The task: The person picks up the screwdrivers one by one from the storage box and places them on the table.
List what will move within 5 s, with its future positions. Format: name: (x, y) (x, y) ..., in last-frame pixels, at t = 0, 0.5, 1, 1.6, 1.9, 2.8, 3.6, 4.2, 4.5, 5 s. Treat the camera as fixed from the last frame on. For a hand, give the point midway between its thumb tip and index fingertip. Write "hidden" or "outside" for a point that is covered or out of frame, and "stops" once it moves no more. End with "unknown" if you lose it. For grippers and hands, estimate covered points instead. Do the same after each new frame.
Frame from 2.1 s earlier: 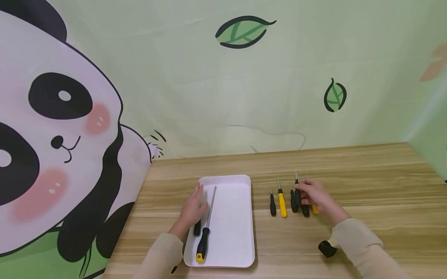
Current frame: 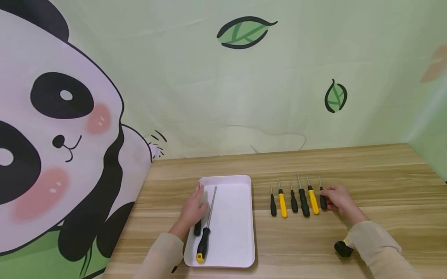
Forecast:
right hand: (310, 189) (310, 190) (310, 192) (309, 191) (309, 191) (309, 182) (295, 179) (285, 180) (278, 181) (266, 188)

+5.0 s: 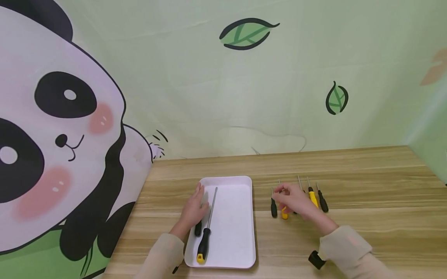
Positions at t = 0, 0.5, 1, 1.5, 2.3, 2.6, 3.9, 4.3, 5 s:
right hand: (266, 189) (255, 193) (246, 196) (234, 203) (220, 213) (217, 217) (209, 223) stops

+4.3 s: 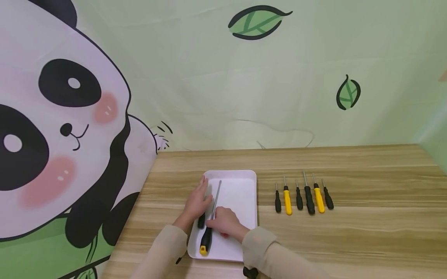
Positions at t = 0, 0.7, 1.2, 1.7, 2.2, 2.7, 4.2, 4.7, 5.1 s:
long black screwdriver with yellow end cap: (211, 221) (211, 222) (213, 221) (215, 219) (215, 219) (214, 220) (221, 209) (224, 203) (228, 197)
right hand: (210, 217) (210, 217) (210, 217) (212, 216) (213, 217) (213, 217) (217, 205) (220, 199) (225, 194)

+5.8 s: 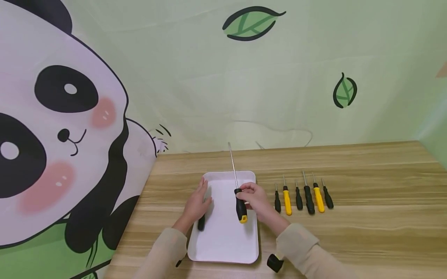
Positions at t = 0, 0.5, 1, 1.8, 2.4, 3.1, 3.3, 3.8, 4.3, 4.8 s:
long black screwdriver with yellow end cap: (237, 189) (249, 185) (255, 184) (272, 181) (284, 180) (297, 177) (302, 178) (312, 179) (322, 179) (330, 179)
right hand: (235, 187) (245, 184) (251, 184) (266, 180) (277, 178) (288, 176) (292, 177) (301, 177) (310, 178) (317, 177)

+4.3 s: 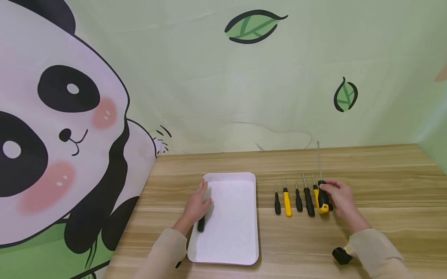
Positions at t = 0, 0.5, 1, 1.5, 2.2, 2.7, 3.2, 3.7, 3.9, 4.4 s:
long black screwdriver with yellow end cap: (321, 181) (329, 181) (334, 185) (335, 189) stops
right hand: (310, 180) (317, 179) (322, 183) (324, 187) (324, 190) (324, 190) (323, 190) (325, 190) (326, 190) (329, 187)

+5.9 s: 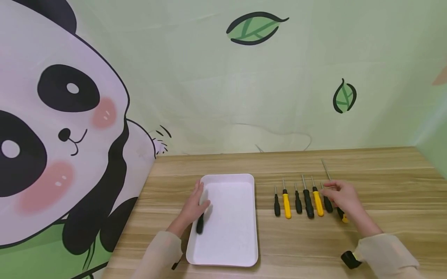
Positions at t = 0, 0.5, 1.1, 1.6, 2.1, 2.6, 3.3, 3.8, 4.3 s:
right hand: (311, 183) (300, 183) (283, 187) (270, 190) (262, 192) (252, 194) (238, 197) (231, 199) (224, 200)

